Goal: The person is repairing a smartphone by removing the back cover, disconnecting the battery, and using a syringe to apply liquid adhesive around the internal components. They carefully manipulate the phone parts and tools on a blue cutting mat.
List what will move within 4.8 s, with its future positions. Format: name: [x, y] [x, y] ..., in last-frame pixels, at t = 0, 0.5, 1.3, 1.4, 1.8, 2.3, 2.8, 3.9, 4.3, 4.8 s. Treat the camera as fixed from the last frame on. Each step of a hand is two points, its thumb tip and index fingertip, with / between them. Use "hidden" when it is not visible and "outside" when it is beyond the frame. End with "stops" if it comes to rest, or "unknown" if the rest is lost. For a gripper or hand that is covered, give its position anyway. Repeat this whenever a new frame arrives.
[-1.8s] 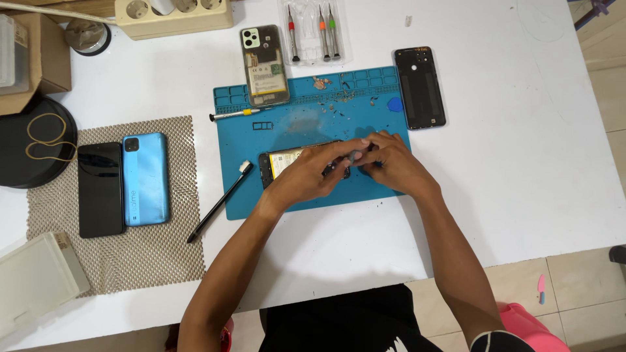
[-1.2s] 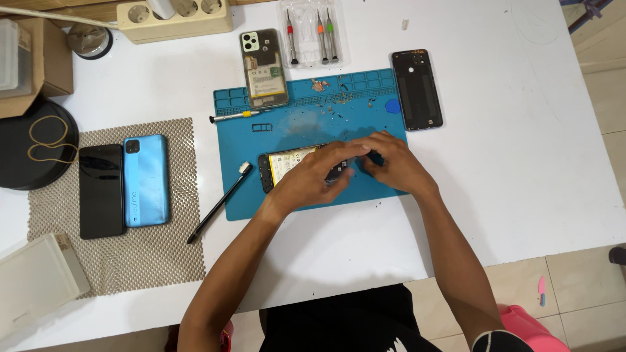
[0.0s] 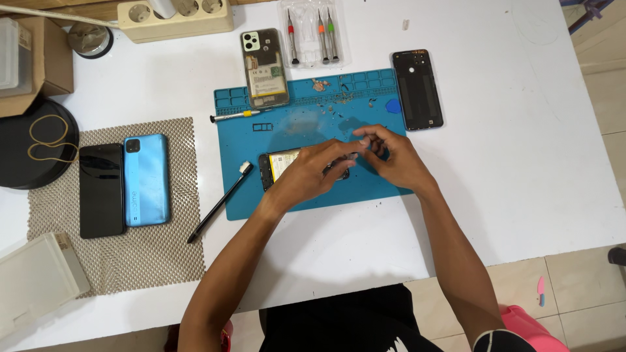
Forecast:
silver precision screwdriver with black cap: [350, 157] [333, 134] stops
left hand: [355, 170]/[366, 146] [343, 145]/[331, 107] [341, 140]/[323, 103] [340, 144]/[328, 105] [334, 138]/[329, 104] [335, 139]/[335, 108] [337, 141]/[341, 110] [332, 138]/[334, 106] [342, 146]/[335, 111] [336, 139]/[338, 110]
right hand: [362, 156]/[356, 137] [356, 153]/[353, 134] [349, 155]/[346, 135] [349, 155]/[347, 135] [351, 155]/[345, 132] [350, 155]/[343, 131] [354, 148]/[352, 126] [354, 141]/[352, 138] [359, 137]/[363, 135] [354, 147]/[357, 129]

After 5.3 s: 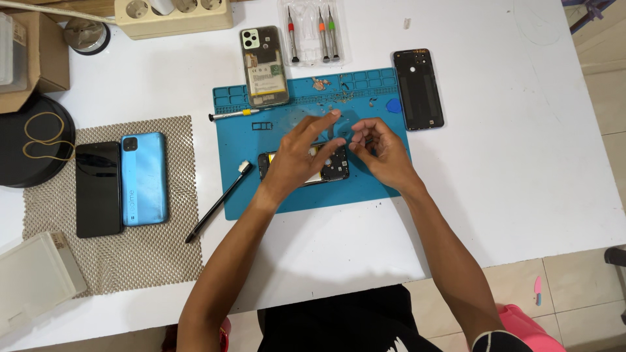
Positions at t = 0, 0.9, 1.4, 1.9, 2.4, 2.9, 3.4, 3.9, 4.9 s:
silver precision screwdriver with black cap: [331, 131] [323, 123] [329, 126] [319, 141] [324, 147] [325, 150] [320, 144] stops
left hand: [341, 146]/[336, 114] [331, 133]/[312, 97] [336, 140]/[322, 100] [325, 156]/[324, 120] [323, 161]/[330, 134] [336, 165]/[332, 133] [327, 155]/[327, 127] [325, 156]/[324, 130] [328, 161]/[325, 131]
right hand: [350, 148]/[352, 132] [345, 152]/[346, 138] [345, 151]/[346, 136] [338, 165]/[330, 148] [339, 163]/[334, 143] [351, 158]/[347, 121] [357, 131]/[356, 123] [362, 119]/[362, 111] [363, 134]/[371, 131]

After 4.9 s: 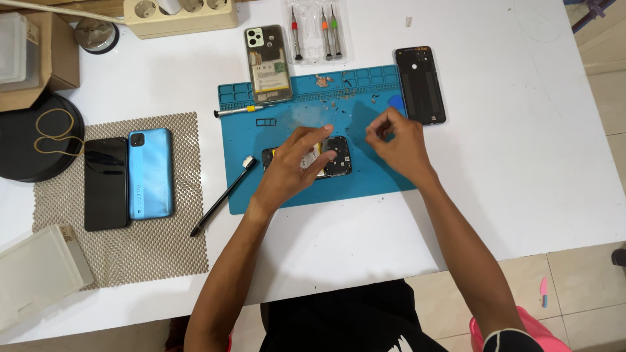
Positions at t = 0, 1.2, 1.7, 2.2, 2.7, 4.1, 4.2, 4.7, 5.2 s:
silver precision screwdriver with black cap: [325, 145] [327, 145] [309, 134] [318, 138] [327, 141] [328, 157] [327, 157] [331, 162] [333, 165]
left hand: [333, 158]/[329, 128] [330, 155]/[332, 129] [319, 144]/[295, 111] [329, 150]/[305, 116] [335, 155]/[317, 118] [331, 170]/[334, 140] [331, 171]/[335, 141] [333, 175]/[338, 150] [335, 174]/[341, 152]
right hand: [367, 132]/[375, 129] [345, 166]/[348, 150] [344, 166]/[347, 148] [344, 167]/[347, 146] [345, 166]/[350, 146] [342, 176]/[337, 154] [342, 176]/[337, 153] [343, 176]/[345, 134] [335, 175]/[347, 132]

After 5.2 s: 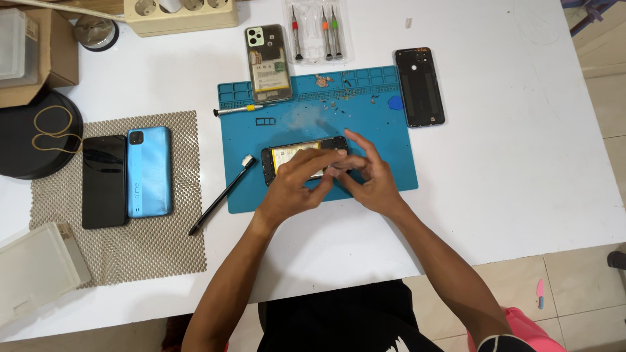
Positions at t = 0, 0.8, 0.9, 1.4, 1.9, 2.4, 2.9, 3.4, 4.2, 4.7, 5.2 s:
opened black smartphone with exposed battery: [306, 160] [306, 160] [306, 160] [306, 160] [306, 160] [306, 160] [306, 160] [307, 163] [310, 164] [336, 171] [346, 149]
silver precision screwdriver with black cap: [333, 166] [328, 159] [328, 160] [329, 160] [308, 143] [309, 141] [291, 133] [271, 143] [300, 142] [302, 129] [297, 153]
left hand: [335, 175]/[341, 152] [329, 171]/[332, 146] [328, 172]/[331, 146] [332, 178]/[337, 146] [319, 156]/[297, 117] [323, 154]/[294, 116] [300, 147]/[264, 110] [292, 170]/[273, 149] [299, 189]/[289, 156] [330, 168]/[307, 150] [341, 156]/[338, 146]
right hand: [335, 176]/[347, 133] [344, 162]/[344, 136] [358, 144]/[359, 128] [349, 131]/[351, 131] [355, 141]/[363, 137] [351, 162]/[353, 150] [357, 151]/[358, 146] [360, 152]/[356, 150] [367, 139]/[358, 129] [386, 125]/[383, 110] [404, 128]/[401, 117]

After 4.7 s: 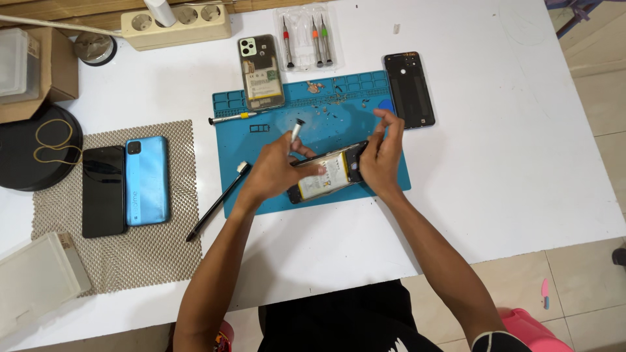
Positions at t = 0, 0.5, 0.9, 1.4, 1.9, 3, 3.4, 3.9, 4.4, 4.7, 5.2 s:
opened black smartphone with exposed battery: [330, 173] [339, 151] [308, 141] [294, 167] [303, 170] stops
silver precision screwdriver with black cap: [295, 133] [291, 156] [264, 144] [297, 129] [315, 131] [243, 116] [234, 129] [247, 138] [254, 140] [263, 143] [275, 138]
left hand: [324, 170]/[300, 153] [334, 158]/[331, 148] [301, 136]/[291, 137] [304, 163]/[296, 139] [314, 172]/[308, 143] [249, 126]/[252, 112] [245, 137]/[205, 106] [261, 146]/[229, 117] [269, 150]/[239, 120] [275, 156]/[252, 123] [287, 149]/[263, 120]
right hand: [378, 127]/[374, 113] [396, 130]/[393, 119] [377, 132]/[374, 127] [379, 127]/[384, 120] [366, 131]/[373, 124] [342, 149]/[347, 135] [297, 161]/[300, 143] [281, 165]/[285, 146] [284, 164]/[287, 145] [284, 163]/[288, 144] [311, 150]/[308, 133]

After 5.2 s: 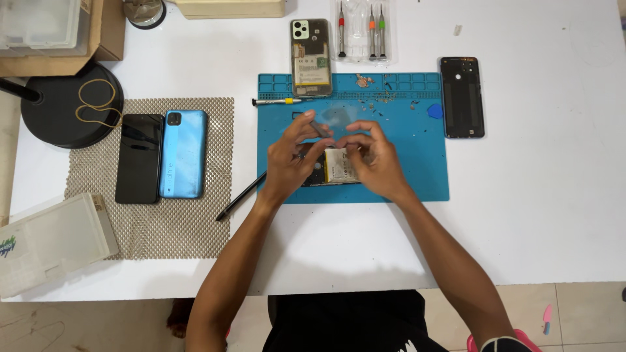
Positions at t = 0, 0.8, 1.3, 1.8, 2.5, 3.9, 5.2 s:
silver precision screwdriver with black cap: [320, 131] [379, 126] [379, 125] [382, 129] [383, 131] [384, 130] [372, 115]
left hand: [328, 144]/[312, 111] [382, 143]/[389, 108] [381, 143]/[388, 107] [380, 145]/[393, 113] [384, 144]/[391, 121] [386, 143]/[395, 113] [379, 133]/[374, 91]
right hand: [349, 147]/[349, 129] [390, 152]/[393, 132] [387, 153]/[391, 131] [388, 149]/[394, 128] [374, 143]/[391, 102] [382, 143]/[388, 139] [383, 156]/[390, 140]

